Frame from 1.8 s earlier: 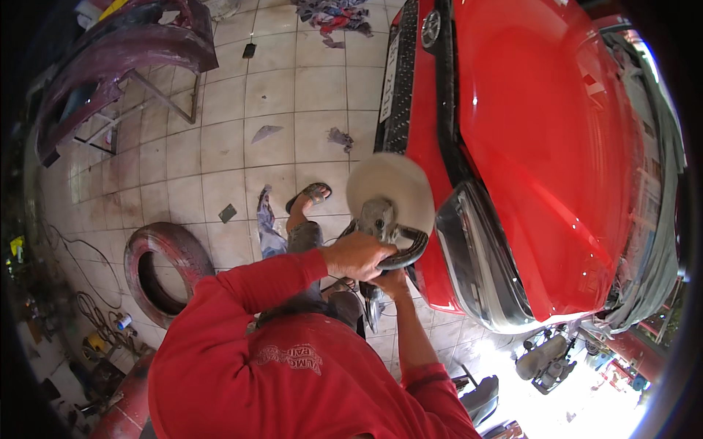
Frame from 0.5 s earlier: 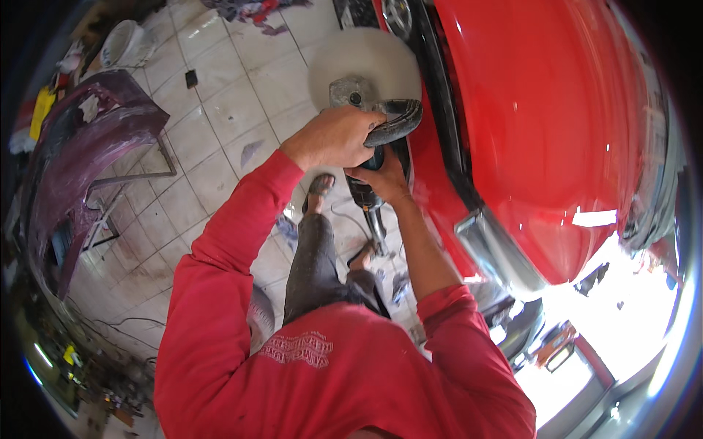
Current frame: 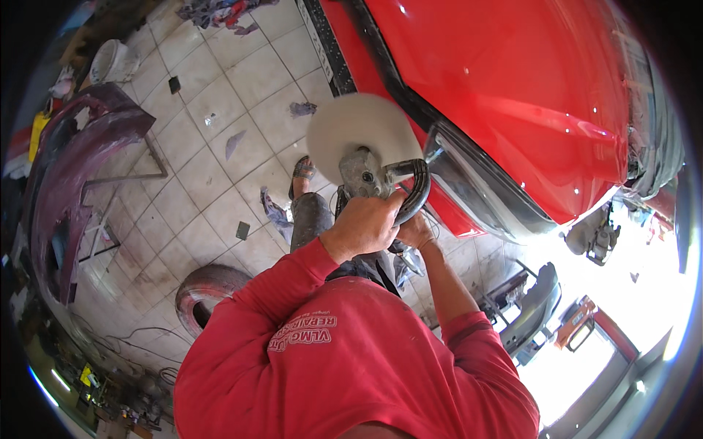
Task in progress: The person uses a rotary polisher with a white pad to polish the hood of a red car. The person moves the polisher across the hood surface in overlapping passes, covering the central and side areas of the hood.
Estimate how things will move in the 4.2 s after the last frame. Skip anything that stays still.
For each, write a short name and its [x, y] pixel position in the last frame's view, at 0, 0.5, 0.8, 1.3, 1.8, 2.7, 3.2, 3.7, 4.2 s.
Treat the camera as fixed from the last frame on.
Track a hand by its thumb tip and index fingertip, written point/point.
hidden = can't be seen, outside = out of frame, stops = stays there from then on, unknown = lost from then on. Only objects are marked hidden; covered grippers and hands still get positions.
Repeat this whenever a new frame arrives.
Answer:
rotary polisher with white pad: [365, 178] [348, 166] [397, 223] [378, 197] [385, 207] [365, 193] [398, 224] [406, 232] [442, 255]
left hand: [394, 222]/[394, 203] [380, 214]/[382, 201] [427, 264]/[429, 248] [404, 240]/[399, 223] [409, 230]/[406, 220] [384, 218]/[382, 205] [436, 268]/[438, 241] [441, 269]/[436, 251] [473, 273]/[472, 262]
right hand: [378, 232]/[381, 207] [351, 215]/[350, 186] [405, 262]/[408, 238] [388, 240]/[394, 219] [399, 245]/[407, 222] [373, 243]/[383, 221] [407, 269]/[413, 245] [406, 280]/[408, 259] [442, 289]/[439, 264]

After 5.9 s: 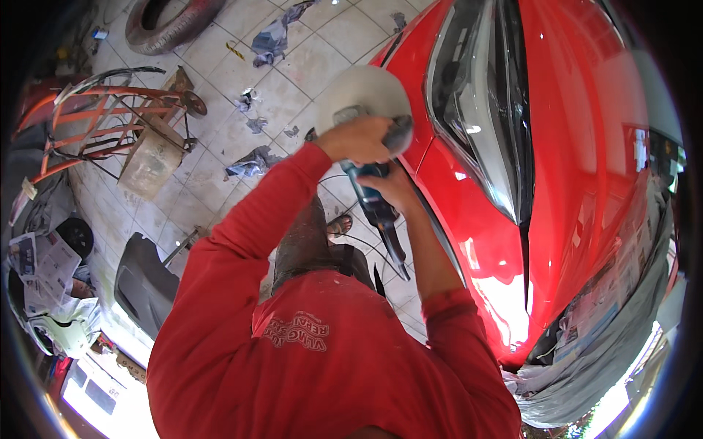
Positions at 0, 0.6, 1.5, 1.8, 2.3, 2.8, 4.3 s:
rotary polisher with white pad: [360, 132] [355, 140] [355, 151] [373, 178] [355, 160] [385, 208] [375, 193]
left hand: [383, 162]/[387, 146] [368, 147]/[369, 135] [363, 150]/[366, 142] [384, 194]/[393, 182] [369, 156]/[373, 152] [396, 222]/[404, 208] [383, 222]/[387, 206]
right hand: [359, 185]/[370, 165] [357, 183]/[374, 172] [360, 183]/[367, 178] [376, 226]/[387, 213] [356, 188]/[361, 188] [386, 254]/[393, 242] [371, 243]/[383, 227]

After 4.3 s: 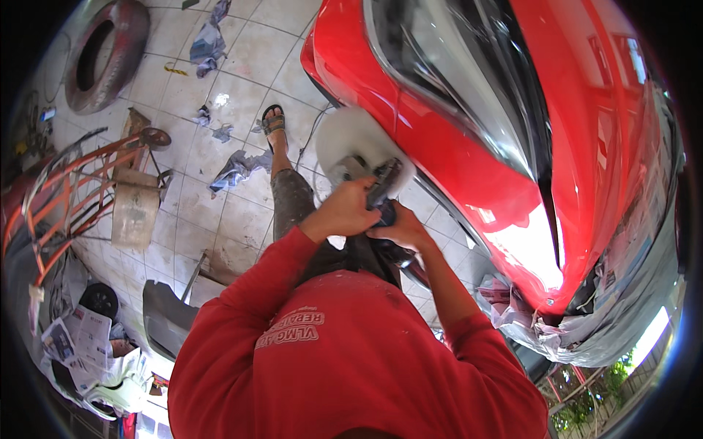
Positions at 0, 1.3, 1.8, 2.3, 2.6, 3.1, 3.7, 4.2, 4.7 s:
rotary polisher with white pad: [358, 178] [468, 250] [427, 215] [445, 219] [380, 169] [440, 208] [428, 213] [341, 139] [348, 141]
left hand: [374, 212]/[375, 189] [465, 320]/[487, 299] [441, 265]/[446, 224] [457, 285]/[479, 258] [404, 220]/[407, 180] [451, 277]/[473, 251] [425, 278]/[443, 252] [354, 163]/[337, 152] [371, 172]/[356, 154]
right hand: [369, 234]/[381, 208] [444, 306]/[447, 269] [433, 275]/[422, 229] [446, 281]/[442, 237] [411, 229]/[402, 191] [452, 270]/[450, 237] [434, 271]/[436, 229] [366, 189]/[374, 163] [378, 201]/[380, 166]

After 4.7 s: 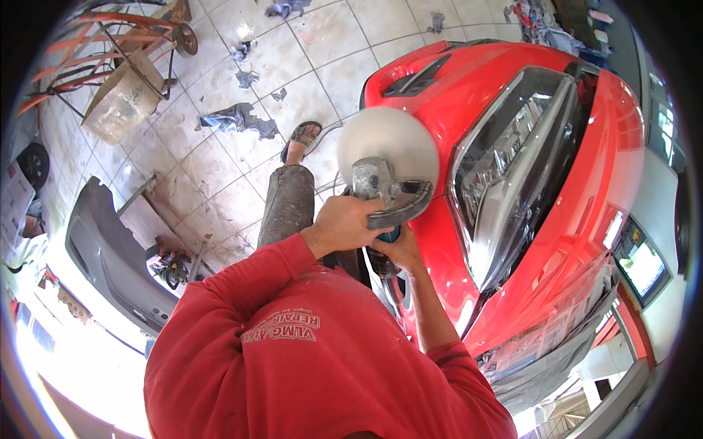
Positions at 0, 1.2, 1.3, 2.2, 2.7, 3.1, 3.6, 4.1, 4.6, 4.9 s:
rotary polisher with white pad: [377, 187] [369, 150] [371, 128] [421, 44] [405, 64] [401, 61] [333, 128] [338, 75] [406, 30] [353, 61]
left hand: [390, 229]/[383, 206] [374, 215]/[376, 192] [375, 198]/[375, 175] [433, 57]/[431, 47] [415, 76]/[414, 65] [401, 83]/[404, 71] [338, 153]/[342, 142] [350, 83]/[348, 80] [408, 38]/[408, 36] [361, 61]/[364, 58]
right hand: [368, 240]/[381, 212] [331, 214]/[343, 180] [322, 200]/[336, 170] [373, 59]/[397, 73] [343, 96]/[364, 100] [340, 101]/[358, 100] [292, 173]/[312, 169] [306, 97]/[317, 106] [370, 37]/[378, 46] [307, 81]/[322, 82]

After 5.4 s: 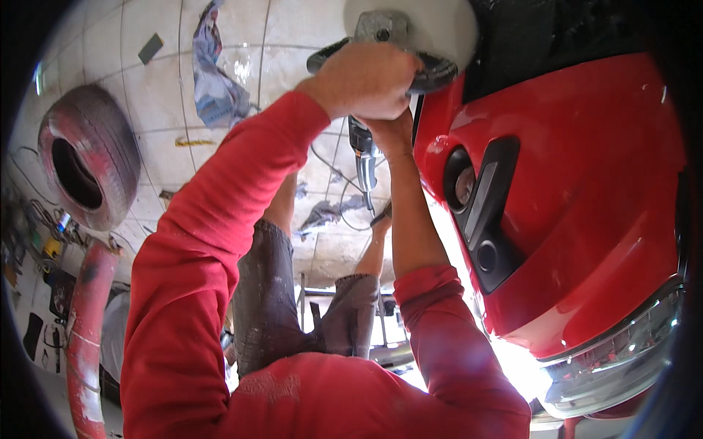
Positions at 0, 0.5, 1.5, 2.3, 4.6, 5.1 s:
rotary polisher with white pad: [381, 49] [377, 193] [381, 90] [395, 122] outside hidden
left hand: [395, 92]/[398, 80] [398, 240]/[395, 229] [415, 142]/[417, 132] [399, 189]/[408, 169] [631, 112]/[603, 49] unknown
right hand: [352, 114]/[376, 90] [384, 229]/[384, 216] [356, 159]/[367, 133] [355, 193]/[386, 164] [368, 152]/[464, 120] unknown

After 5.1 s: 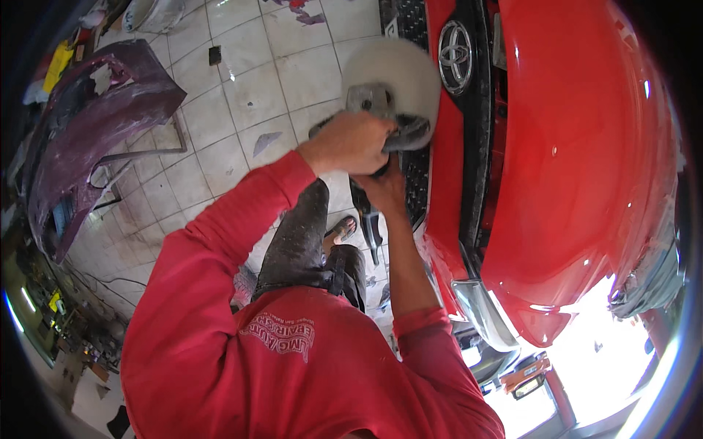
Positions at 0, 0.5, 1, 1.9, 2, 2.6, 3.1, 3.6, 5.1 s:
rotary polisher with white pad: [373, 117] [389, 231] [377, 135] [366, 128] [366, 130] [383, 231] [355, 122] [382, 216] [433, 291]
left hand: [377, 151]/[381, 137] [394, 293]/[402, 277] [401, 187]/[402, 172] [391, 185]/[394, 164] [390, 186]/[393, 165] [391, 290]/[397, 275] [358, 186]/[368, 167] [337, 288]/[362, 283] [393, 310]/[400, 314]
right hand: [349, 171]/[383, 144] [371, 281]/[389, 258] [346, 193]/[374, 175] [332, 196]/[370, 174] [332, 197]/[370, 175] [358, 271]/[382, 258] [314, 153]/[336, 150] [319, 195]/[329, 189] [398, 275]/[404, 263]

